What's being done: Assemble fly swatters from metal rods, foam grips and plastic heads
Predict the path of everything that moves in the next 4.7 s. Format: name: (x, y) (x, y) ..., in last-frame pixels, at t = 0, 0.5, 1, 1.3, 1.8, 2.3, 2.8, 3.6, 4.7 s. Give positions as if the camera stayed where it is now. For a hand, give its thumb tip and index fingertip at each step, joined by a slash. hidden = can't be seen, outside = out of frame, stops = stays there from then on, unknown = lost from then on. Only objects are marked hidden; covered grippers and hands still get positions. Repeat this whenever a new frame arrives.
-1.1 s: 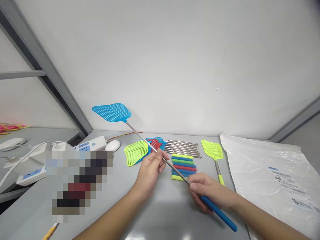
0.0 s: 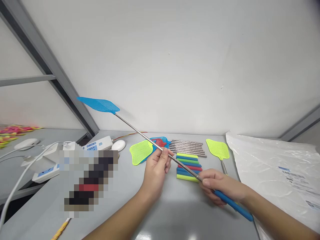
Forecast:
blue telescopic fly swatter: (164, 153) (149, 145) (133, 140) (127, 135) (122, 137) (114, 137) (120, 157) (121, 144) (127, 149)
left hand: (168, 148)/(173, 156) (139, 134)/(145, 140) (157, 142)/(164, 145) (141, 135)/(148, 139) (142, 137)/(148, 141) (146, 139)/(154, 144) (177, 156)/(180, 158) (160, 144)/(162, 146) (173, 152)/(174, 154)
right hand: (201, 181)/(209, 191) (209, 185)/(219, 191) (211, 162)/(209, 164) (209, 158)/(209, 164) (212, 157)/(214, 161) (211, 157)/(213, 161) (207, 162)/(212, 164) (212, 153)/(221, 157) (205, 162)/(216, 164)

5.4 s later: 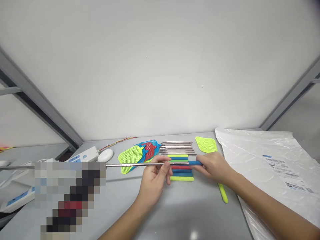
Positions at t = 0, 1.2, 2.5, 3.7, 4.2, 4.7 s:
blue telescopic fly swatter: (109, 165) (114, 156) (125, 154) (136, 164) (147, 159) (140, 162)
left hand: (167, 161)/(171, 161) (147, 152)/(148, 156) (117, 149)/(134, 153) (161, 161)/(175, 160) (110, 147)/(129, 142) (106, 150)/(110, 138)
right hand: (192, 165)/(202, 167) (197, 158)/(206, 162) (195, 161)/(203, 163) (189, 171)/(198, 174) (191, 166)/(200, 170) (190, 170)/(197, 174)

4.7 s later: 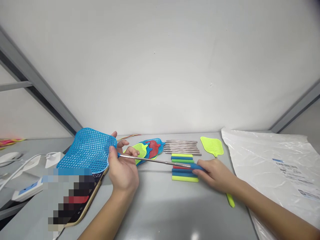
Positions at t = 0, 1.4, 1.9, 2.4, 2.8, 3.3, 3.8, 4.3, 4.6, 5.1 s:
blue telescopic fly swatter: (145, 159) (160, 166) (185, 126) (221, 158) (219, 159) (214, 156) (217, 155) (209, 152) (213, 152) (217, 154)
left hand: (112, 146)/(116, 134) (149, 154)/(164, 147) (178, 174)/(186, 166) (185, 176)/(190, 177) (186, 179)/(190, 166) (187, 182)/(190, 162) (185, 179)/(188, 161) (185, 180)/(187, 162) stops
right hand: (195, 171)/(203, 175) (184, 179)/(189, 184) (201, 146)/(203, 150) (232, 175)/(234, 184) (223, 173)/(223, 176) (219, 169)/(217, 166) (220, 168)/(221, 157) (216, 166)/(213, 154) (220, 163)/(220, 156) (217, 166)/(217, 158)

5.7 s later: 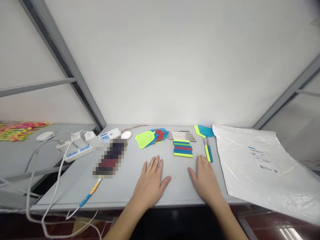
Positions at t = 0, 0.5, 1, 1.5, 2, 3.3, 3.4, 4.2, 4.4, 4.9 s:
lime green foam grip: (183, 155) (183, 155) (183, 155) (183, 155) (183, 155) (183, 155) (183, 155) (182, 152) (186, 147) (185, 146)
metal rod: hidden hidden hidden hidden (178, 130) (180, 145) (178, 147) (165, 149) (164, 144) (167, 145)
left hand: (169, 175)/(165, 159) (169, 176)/(165, 159) (169, 177)/(166, 160) (162, 137)/(156, 125) (158, 141)/(150, 129) (173, 147)/(170, 150) (175, 149)/(173, 151) (170, 147)/(160, 153) (168, 143)/(158, 150) (171, 144)/(160, 151)
right hand: (191, 167)/(199, 156) (190, 167)/(196, 156) (190, 167)/(196, 156) (195, 138)/(192, 138) (186, 129)/(184, 130) (188, 145)/(188, 145) (187, 149)/(186, 148) (186, 152)/(186, 152) (189, 147)/(189, 149) (190, 148)/(186, 147)

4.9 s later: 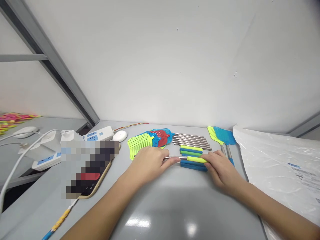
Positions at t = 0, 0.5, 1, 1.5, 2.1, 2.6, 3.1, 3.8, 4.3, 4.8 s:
lime green foam grip: (198, 160) (192, 167) (198, 159) (198, 162) (198, 160) (194, 157) (176, 154) (171, 162) stops
metal rod: (173, 157) (168, 164) (174, 154) (179, 158) (181, 157) (175, 155) (165, 162) (161, 184) stops
left hand: (179, 158)/(162, 165) (189, 173)/(174, 169) (170, 155)/(163, 154) (167, 158)/(171, 163) (178, 159)/(172, 164) (174, 156)/(168, 162) (166, 164)/(161, 167) (164, 192)/(159, 171) (165, 202)/(157, 171) unknown
right hand: (206, 164)/(199, 161) (200, 170)/(194, 168) (206, 163)/(200, 162) (205, 164)/(201, 164) (202, 163)/(199, 159) (207, 160)/(210, 165) (213, 156)/(213, 156) (205, 204)/(209, 177) (204, 208)/(208, 178) unknown

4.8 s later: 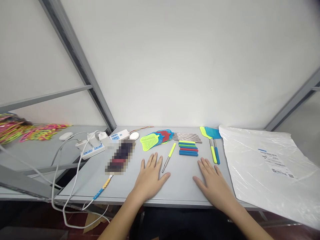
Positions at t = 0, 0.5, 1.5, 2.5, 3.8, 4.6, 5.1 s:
lime green foam grip: (172, 150) (172, 150) (172, 150) hidden (193, 167) (205, 132) hidden
metal rod: (166, 165) (166, 165) (166, 165) (177, 148) (183, 161) (199, 127) (203, 136)

